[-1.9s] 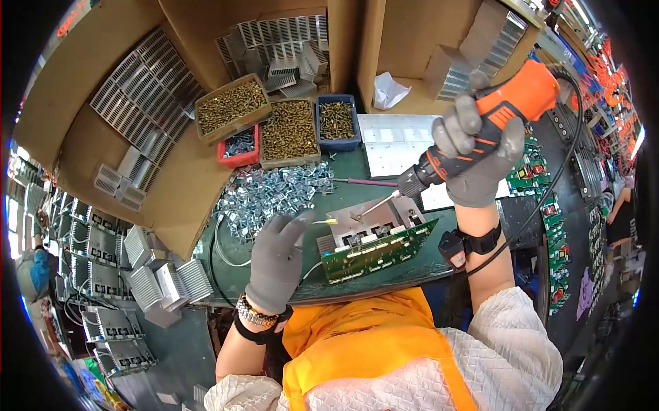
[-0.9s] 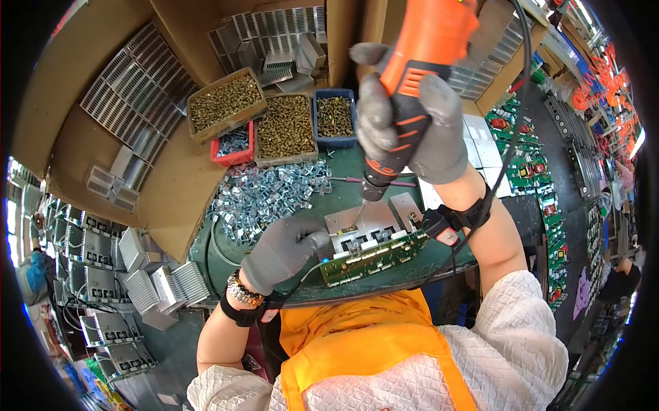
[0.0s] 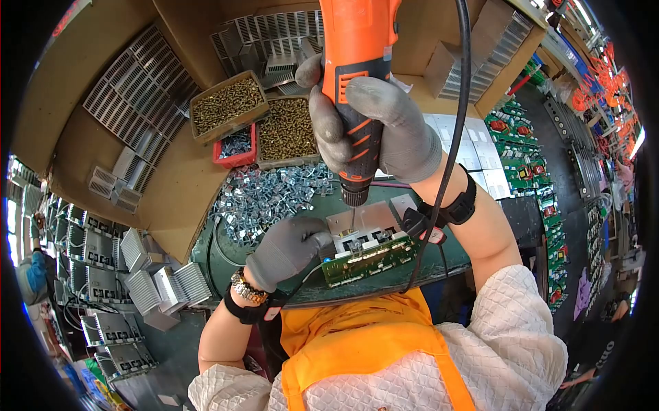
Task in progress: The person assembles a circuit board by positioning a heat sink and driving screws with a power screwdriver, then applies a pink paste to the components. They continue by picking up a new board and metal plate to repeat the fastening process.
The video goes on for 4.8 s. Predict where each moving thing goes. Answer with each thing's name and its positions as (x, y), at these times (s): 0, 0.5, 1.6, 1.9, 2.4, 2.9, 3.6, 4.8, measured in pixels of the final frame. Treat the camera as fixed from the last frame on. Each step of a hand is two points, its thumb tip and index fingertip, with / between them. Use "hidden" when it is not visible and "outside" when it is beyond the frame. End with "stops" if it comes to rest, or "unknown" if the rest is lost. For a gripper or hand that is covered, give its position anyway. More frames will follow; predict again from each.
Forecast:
orange and black power screwdriver: (357, 92) (348, 88) (535, 226) (489, 248) (457, 228) (380, 242) (379, 233) (406, 257)
green circuit board with heat sinks and white cable: (371, 250) (371, 250) (390, 249) (395, 250) (208, 388) hidden (105, 357) hidden
left hand: (328, 236)/(325, 237) (329, 238)/(324, 239) (366, 288)/(349, 266) (382, 292)/(350, 269) outside unknown
right hand: (363, 77)/(306, 82) (340, 82)/(292, 83) (541, 235)/(544, 200) (492, 253)/(494, 239) (464, 237)/(450, 208) (386, 261)/(376, 222) (393, 238)/(380, 217) (414, 261)/(401, 256)

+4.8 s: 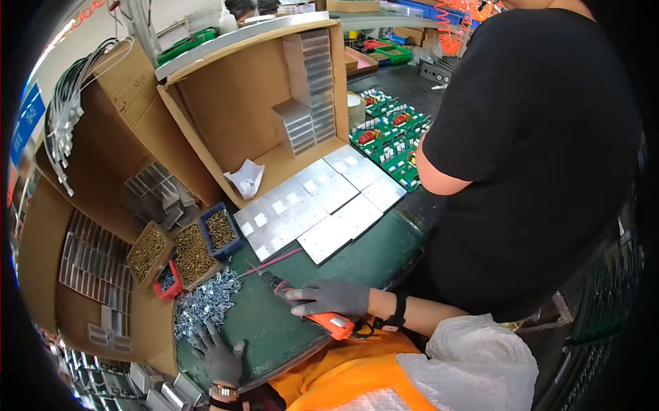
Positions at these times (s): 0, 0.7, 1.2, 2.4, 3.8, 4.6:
orange and black power screwdriver: (312, 309) (303, 303) (303, 303) (303, 303) (312, 303) (322, 295)
green circuit board with red coil: (404, 156) (404, 156) (420, 152) (269, 301) (249, 340) (256, 319)
left hand: (243, 347)/(206, 324) (284, 347)/(252, 332) (273, 340)/(253, 329) (235, 355)/(209, 336) (273, 375)/(231, 366) (271, 356)/(230, 342)
right hand: (315, 311)/(295, 313) (377, 166)/(374, 161) (409, 156)/(412, 150) (291, 280)/(294, 271) (324, 314)/(309, 308) (334, 290)/(314, 305)

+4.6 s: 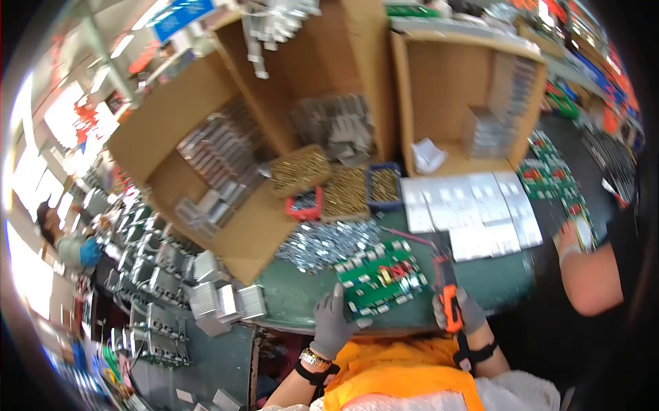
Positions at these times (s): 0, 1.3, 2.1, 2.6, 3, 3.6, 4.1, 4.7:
orange and black power screwdriver: (447, 288) (454, 283) (449, 287) (447, 288) (450, 288) (424, 307) (420, 316) (418, 319)
left hand: (368, 317)/(342, 286) (323, 297)/(319, 287) (327, 237)/(325, 215) (357, 210)/(350, 199) (349, 203)/(345, 200) (375, 217)/(386, 215) (367, 229)/(377, 225) (376, 240)/(381, 245)
right hand: (466, 288)/(434, 293) (460, 279)/(445, 298) (466, 282)/(435, 292) (466, 287)/(433, 294) (466, 289)/(440, 301) (428, 339)/(415, 319) (422, 348)/(418, 336) (419, 353)/(415, 330)

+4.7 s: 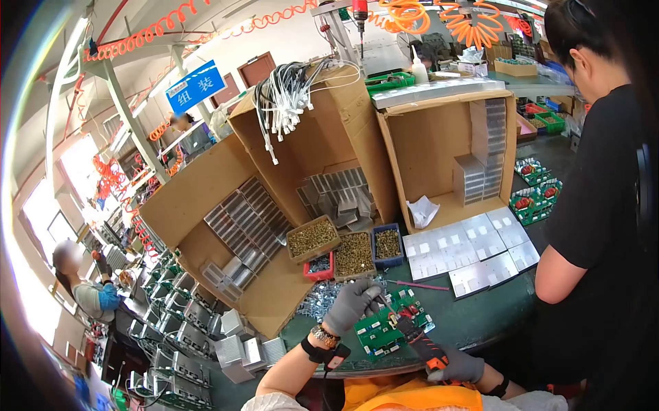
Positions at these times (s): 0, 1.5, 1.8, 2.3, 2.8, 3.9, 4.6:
orange and black power screwdriver: (425, 350) (432, 354) (439, 354) (505, 341) (501, 344) (454, 320) (452, 318)
finned aluminium heat sink: (468, 279) (468, 279) (468, 279) (468, 279) (475, 284) (399, 323) (401, 323)
left hand: (378, 288)/(383, 291) (384, 291)/(386, 296) (398, 285)/(400, 289) (460, 294)/(452, 287) (480, 306)/(463, 274) (414, 347)/(392, 311) (409, 348)/(395, 312)
right hand: (428, 378)/(423, 360) (433, 383)/(426, 357) (437, 384)/(435, 354) (493, 375)/(495, 344) (491, 377)/(492, 344) (450, 341)/(446, 323) (452, 343)/(444, 324)

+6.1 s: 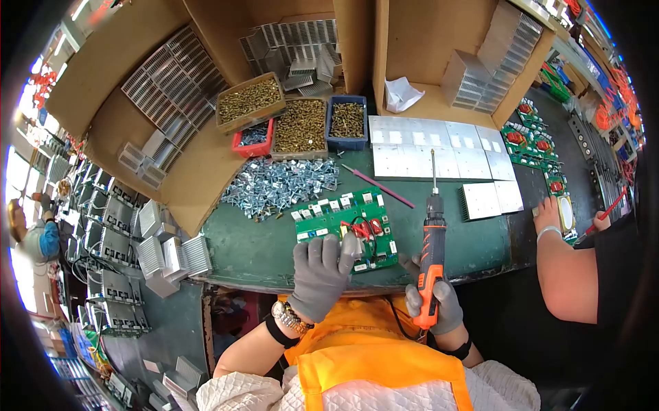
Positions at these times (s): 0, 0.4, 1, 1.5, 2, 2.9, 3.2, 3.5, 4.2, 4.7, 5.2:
orange and black power screwdriver: (431, 262) (438, 261) (391, 287) (386, 290) (382, 292) (410, 239) (397, 204) (393, 201) (390, 199) (391, 187) (388, 185)
green circuit board with red coil: (348, 230) (360, 235) (320, 200) (320, 199) (319, 199) (330, 210) (318, 209) stops
finned aluminium heat sink: (348, 247) (344, 228) (317, 165) (318, 165) (317, 165) (326, 185) (307, 186) stops
left hand: (344, 257)/(348, 235) (342, 271)/(335, 204) (315, 201)/(317, 168) (315, 205)/(314, 169) (315, 205)/(315, 167) (327, 234)/(324, 164) (310, 182)/(310, 134) (319, 127)/(322, 123) (305, 116)/(307, 119) (315, 57)/(319, 66) (316, 58)/(316, 75)
right hand: (439, 285)/(417, 258) (432, 301)/(425, 271) (386, 331)/(392, 290) (381, 337)/(377, 301) (378, 340)/(372, 310) (388, 288)/(404, 233) (377, 251)/(380, 201) (376, 243)/(380, 199) (379, 238)/(388, 197) (389, 228)/(388, 189) (387, 230)/(386, 190)

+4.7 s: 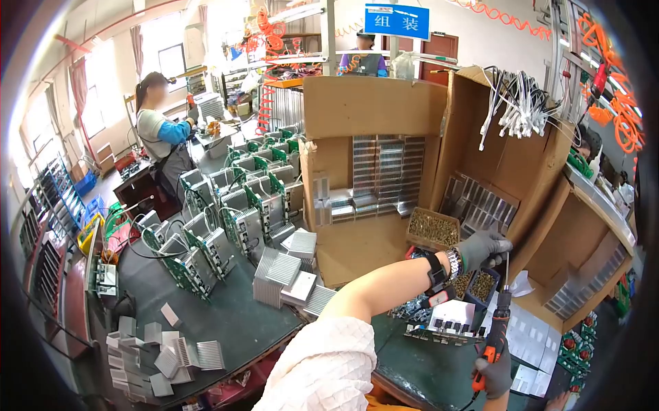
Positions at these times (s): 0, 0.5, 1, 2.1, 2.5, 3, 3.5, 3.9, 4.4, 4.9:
orange and black power screwdriver: (494, 341) (494, 339) (492, 343) (426, 399) (423, 398) (415, 396) (424, 408) (484, 354) (479, 352) (481, 347)
finned aluminium heat sink: (453, 314) (453, 314) (453, 314) (462, 301) (463, 302) (467, 306) (462, 307) (454, 322) (446, 317) (446, 317)
left hand: (509, 245)/(508, 252) (510, 247)/(504, 256) (511, 251)/(502, 257) (458, 319)/(465, 300) (457, 319)/(464, 297) (461, 323)/(469, 300) (453, 328)/(463, 305) (435, 345)/(459, 303) (450, 285)/(455, 278) (455, 272)/(455, 270)
right hand: (480, 364)/(490, 342) (479, 364)/(490, 342) (478, 366)/(490, 341) outside/(424, 398) outside/(416, 401) outside/(404, 404) outside/(415, 407) (461, 376)/(474, 356) (455, 376)/(467, 355) (457, 370)/(470, 346)

